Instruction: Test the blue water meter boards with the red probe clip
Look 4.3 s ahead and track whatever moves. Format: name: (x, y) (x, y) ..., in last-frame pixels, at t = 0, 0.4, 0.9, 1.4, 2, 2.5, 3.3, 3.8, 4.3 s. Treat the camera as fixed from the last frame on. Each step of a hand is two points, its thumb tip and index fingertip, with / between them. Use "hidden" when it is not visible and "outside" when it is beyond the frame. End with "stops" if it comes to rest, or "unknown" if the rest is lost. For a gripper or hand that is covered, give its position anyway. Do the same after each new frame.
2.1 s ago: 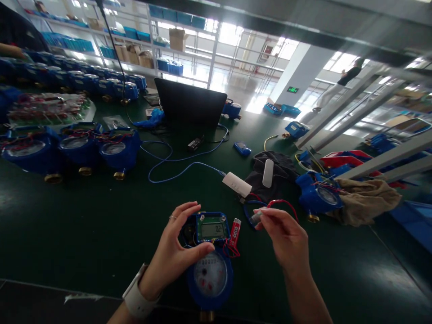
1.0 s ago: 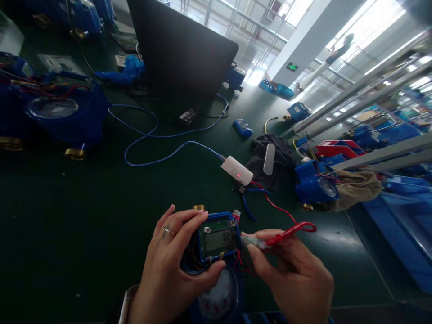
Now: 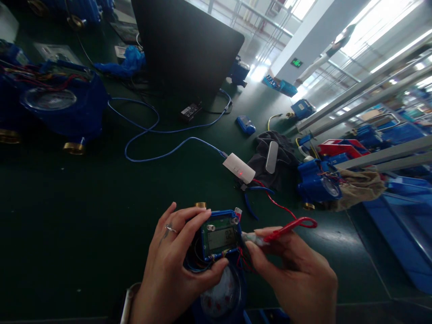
red-wired probe clip: (257, 238) (254, 234) (254, 233) (254, 232) (254, 232) (253, 232) (254, 232) (253, 232) (249, 230)
left hand: (213, 249)/(210, 214) (212, 248)/(212, 214) (212, 248)/(212, 215) (212, 247)/(211, 214) (212, 248)/(211, 214) (212, 248)/(211, 215) (212, 246)/(212, 215) (211, 246)/(211, 213) (205, 243)/(207, 213)
right hand: (250, 242)/(254, 235) (246, 238)/(249, 232) (244, 236)/(248, 231) (245, 236)/(248, 232) (244, 237)/(248, 233) (244, 236)/(248, 233) (244, 237)/(248, 233) (243, 237)/(246, 232) (242, 235)/(242, 232)

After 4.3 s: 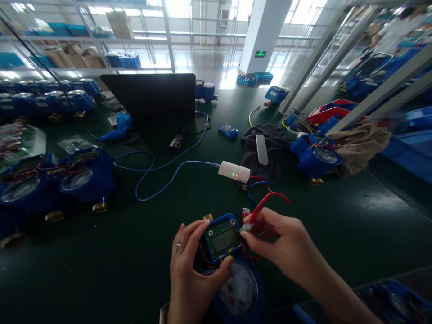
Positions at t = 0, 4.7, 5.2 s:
red-wired probe clip: (248, 227) (313, 269) (313, 269)

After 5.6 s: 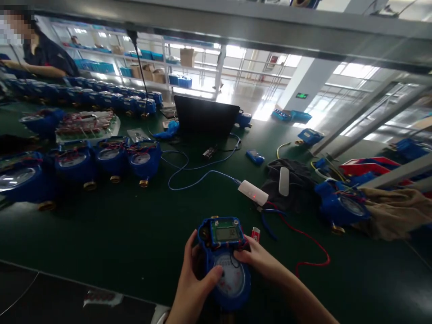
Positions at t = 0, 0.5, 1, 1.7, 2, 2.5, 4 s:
left hand: (219, 261)/(195, 232) (214, 246)/(193, 220) (222, 242)/(213, 219) (205, 231)/(203, 217) (175, 228)/(182, 229) (212, 251)/(211, 223) (212, 224)/(214, 232)
right hand: (233, 253)/(220, 239) (259, 246)/(244, 234) (240, 241)/(232, 216) (278, 234)/(278, 240) (279, 235)/(272, 222) (238, 249)/(224, 219) (236, 230)/(241, 205)

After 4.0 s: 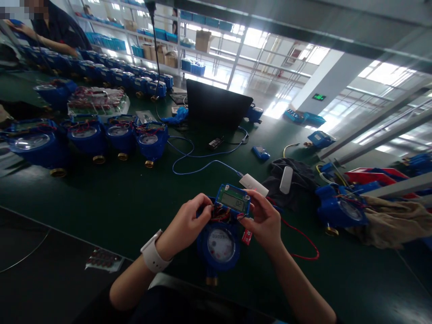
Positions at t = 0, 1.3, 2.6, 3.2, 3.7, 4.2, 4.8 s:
left hand: (212, 206)/(213, 213) (206, 214)/(207, 212) (208, 178)/(208, 180) (220, 192)/(212, 183) (219, 190)/(213, 183) (207, 221)/(211, 220) (210, 218)/(213, 223)
right hand: (234, 214)/(242, 193) (222, 214)/(223, 218) (215, 215)/(218, 227) (211, 214)/(221, 231) (219, 216)/(212, 219) (226, 216)/(220, 218) (251, 211)/(247, 208)

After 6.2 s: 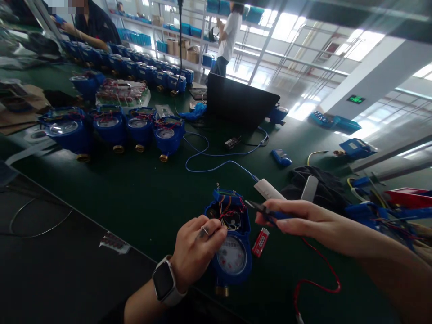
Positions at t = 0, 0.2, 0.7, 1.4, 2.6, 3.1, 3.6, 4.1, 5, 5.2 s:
red-wired probe clip: (300, 319) (300, 319) (300, 319) (300, 319) (300, 319) (300, 319) (300, 319) (308, 296) (269, 228) (269, 231)
blue-handled cutting pliers: (269, 212) (245, 218) (237, 219) (270, 194) hidden hidden (277, 226) stops
left hand: (223, 232)/(227, 231) (221, 231)/(225, 231) (219, 229)/(223, 230) (209, 223)/(210, 221) (234, 234)/(228, 196) (232, 240)/(222, 195) (235, 224)/(230, 202) (238, 225)/(227, 203) (236, 232)/(233, 208) (235, 233)/(232, 208)
right hand: (274, 220)/(259, 227) (251, 226)/(260, 238) (244, 223)/(253, 228) (275, 199)/(273, 214) (249, 223)/(247, 197) (250, 227)/(238, 203) (301, 236)/(300, 239) (305, 278)/(304, 288) (259, 220)/(261, 221) (258, 223)/(258, 223)

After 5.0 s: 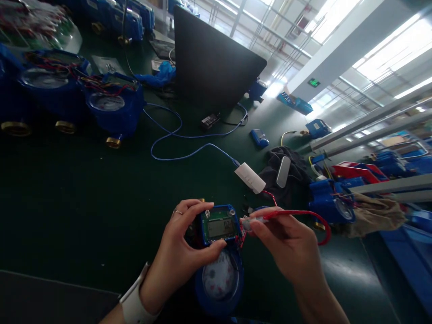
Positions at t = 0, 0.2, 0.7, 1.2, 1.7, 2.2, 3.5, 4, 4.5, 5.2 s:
red-wired probe clip: (254, 222) (250, 223) (248, 223) (247, 221) stops
right hand: (247, 222)/(248, 221) (245, 225)/(246, 224) (244, 227)/(244, 226) (241, 224)/(243, 224) (240, 224)/(242, 225) (240, 222)/(241, 225) (247, 218)/(248, 222) (243, 217)/(243, 220) stops

